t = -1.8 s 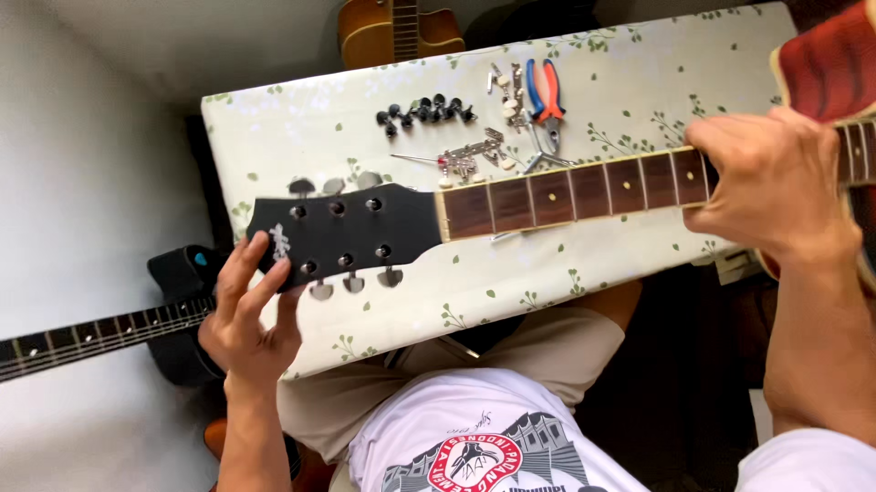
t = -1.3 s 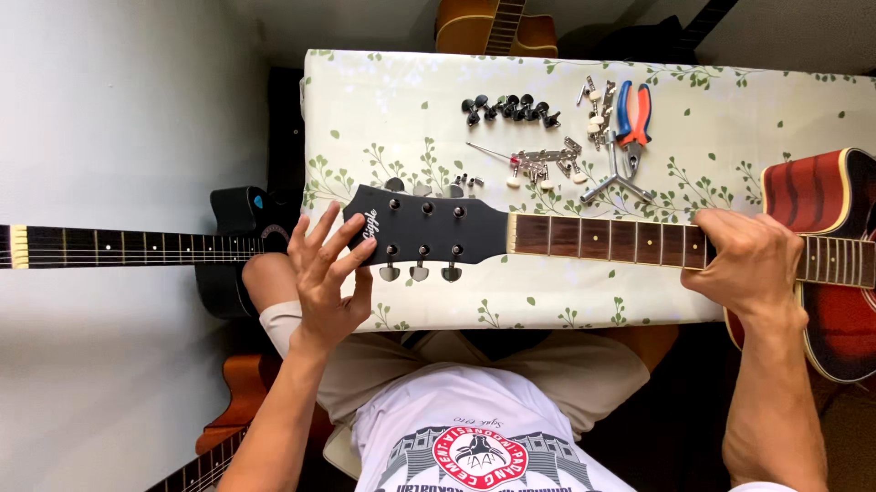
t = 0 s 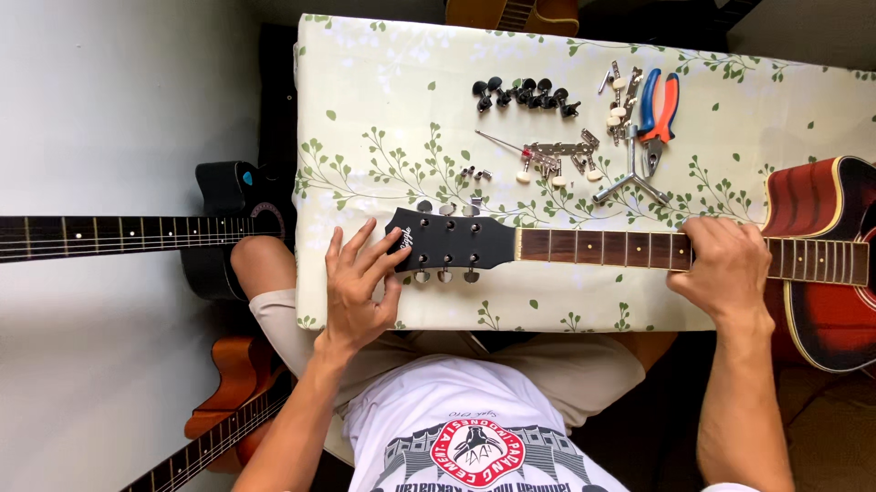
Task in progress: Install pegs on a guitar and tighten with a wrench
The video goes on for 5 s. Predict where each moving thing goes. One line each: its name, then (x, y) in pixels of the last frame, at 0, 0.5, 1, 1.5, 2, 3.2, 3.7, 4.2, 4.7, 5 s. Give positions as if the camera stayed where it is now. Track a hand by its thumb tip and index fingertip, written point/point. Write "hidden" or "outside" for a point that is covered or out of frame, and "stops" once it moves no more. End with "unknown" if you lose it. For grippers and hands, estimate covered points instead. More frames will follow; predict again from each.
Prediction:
small metal tuner bushing: hidden hidden hidden hidden (484, 176) (479, 229) stops
left hand: (390, 273)/(408, 251) (427, 227)/(426, 218) (427, 228)/(426, 223) (423, 228)/(423, 223) (421, 229)/(423, 224) (449, 231)/(449, 224) (448, 229)/(448, 228) (453, 221)/(441, 222) (443, 229)/(442, 219) (446, 231)/(453, 225)
right hand: (691, 265)/(687, 238) (546, 191)/(546, 193) (471, 174)/(475, 172) (454, 222)/(449, 219) (489, 175)/(488, 174) (481, 232)/(483, 230) (480, 233)/(485, 238) (498, 178)/(500, 173) (491, 174)/(492, 171) (487, 178)/(480, 170)

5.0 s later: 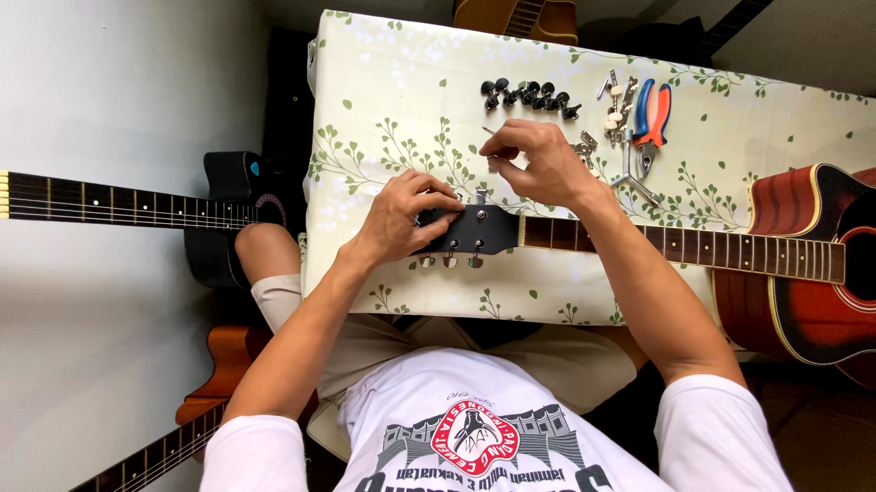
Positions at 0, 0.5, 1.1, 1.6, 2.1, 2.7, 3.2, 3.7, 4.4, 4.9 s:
red sunburst acoustic guitar: (753, 253) (753, 253) (753, 253) (753, 253) (753, 253) (753, 253) (753, 253) (753, 253) (771, 251) (759, 275)
small metal tuner bushing: (486, 156) (426, 206) hidden hidden hidden (441, 212) stops
left hand: (451, 215)/(458, 209) (397, 193)/(408, 182) (430, 213)/(428, 205) (429, 211)/(429, 205) (420, 206)/(421, 204) (427, 248)/(427, 239) (440, 243)/(438, 237) (434, 245)/(428, 237) (436, 240)/(436, 237) (404, 273)/(399, 250)
right hand: (492, 164)/(486, 156) (429, 206)/(430, 203) (491, 151)/(488, 151) (476, 197)/(472, 187) (431, 243)/(431, 242) (495, 194)/(494, 188) (468, 219)/(469, 219) (448, 246)/(462, 247) (558, 248)/(568, 212) (559, 285)/(562, 257)

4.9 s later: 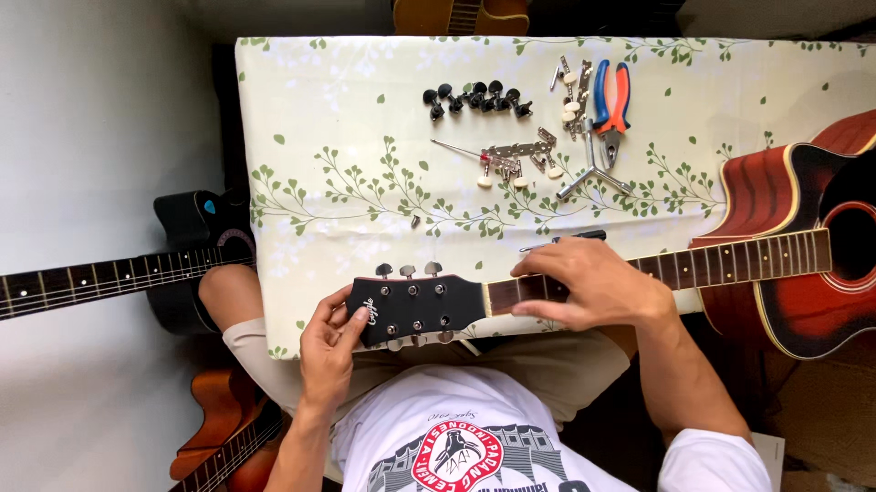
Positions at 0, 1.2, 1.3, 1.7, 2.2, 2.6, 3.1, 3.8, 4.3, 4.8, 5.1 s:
red sunburst acoustic guitar: (732, 262) (720, 245) (720, 244) (738, 245) (756, 249) stops
silver Y-shaped socket wrench: (591, 168) (591, 168) (591, 168) (591, 168) (591, 168) (591, 175) (600, 173) (489, 292) (396, 229) (417, 239) (415, 240)
small metal tuner bushing: (415, 220) (429, 272) (426, 272) (434, 271) (434, 271) (434, 271) (434, 271) hidden hidden hidden hidden
left hand: (362, 313)/(356, 288) (354, 257)/(348, 236) (355, 258)/(349, 236) (355, 249)/(348, 237) (359, 252)/(348, 243) (334, 273)/(327, 258) (373, 285)/(378, 267) (490, 336)/(496, 313) (400, 247)/(402, 236) (417, 252)/(415, 245) (426, 252)/(421, 247)
right hand: (517, 311)/(520, 277) (430, 275)/(434, 281) (430, 275)/(434, 285) (552, 258)/(554, 245) (635, 206)/(639, 202) (608, 198)/(617, 190) (638, 171)/(641, 173) (533, 289)/(538, 283) (422, 230)/(413, 232) (437, 234)/(431, 236) (441, 247)/(436, 227)

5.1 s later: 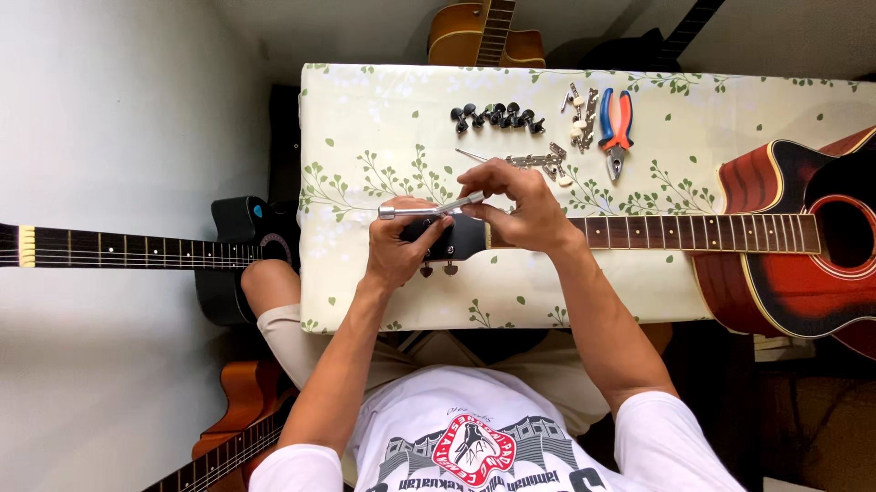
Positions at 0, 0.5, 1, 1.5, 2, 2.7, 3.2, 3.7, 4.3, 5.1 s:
right hand: (461, 208)/(458, 187) (436, 216)/(429, 208) (432, 218)/(433, 211) (438, 211)/(434, 207) (434, 213)/(438, 212) (432, 220)/(441, 211) (433, 216)/(438, 209) (431, 213)/(428, 206) (442, 219)/(435, 209) (420, 217)/(436, 211)

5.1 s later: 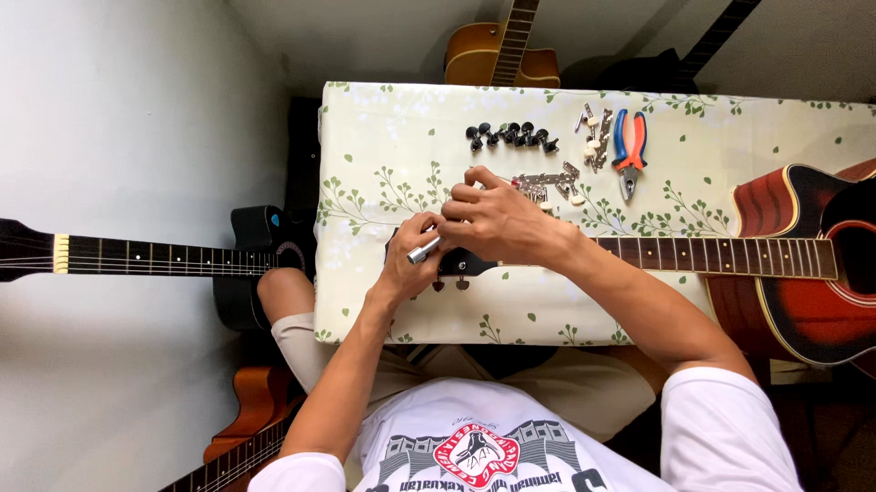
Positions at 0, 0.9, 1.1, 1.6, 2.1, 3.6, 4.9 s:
silver Y-shaped socket wrench: (445, 235) (435, 225) (424, 224) (420, 228) (427, 227) (420, 224) (420, 224)
left hand: (450, 239)/(447, 248) (447, 237)/(448, 231) (437, 236)/(438, 233) (434, 239)/(431, 239) (443, 240)/(438, 238) stops
right hand: (434, 237)/(451, 232) (453, 216)/(434, 226) (440, 217)/(423, 229) (432, 225)/(416, 236) (439, 200)/(424, 195) (439, 222)/(413, 242) (416, 209)/(415, 208)

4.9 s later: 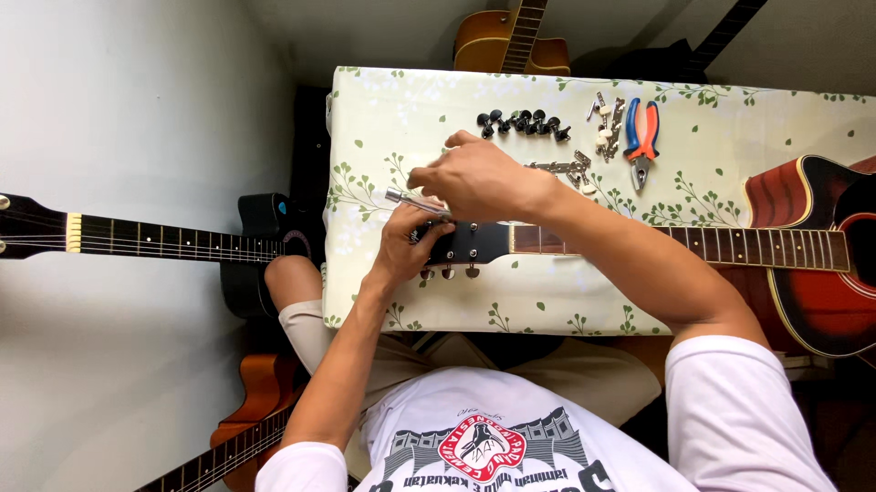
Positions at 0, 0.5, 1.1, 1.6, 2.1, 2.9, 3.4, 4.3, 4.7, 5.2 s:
left hand: (451, 224)/(449, 221) (452, 225)/(448, 218) (454, 225)/(448, 221) (453, 228)/(445, 225) (447, 225)/(443, 230) (445, 227)/(436, 240) (441, 225)/(437, 230) (450, 223)/(453, 224) (448, 223)/(453, 223) (443, 223)/(443, 229)
right hand: (429, 193)/(429, 192) (434, 212)/(440, 199) (440, 222)/(457, 204) (432, 251)/(436, 204) (437, 227)/(441, 214) (432, 229)/(440, 213) (439, 218)/(433, 220) (460, 199)/(445, 224) (449, 208)/(440, 218) (438, 230)/(440, 215)

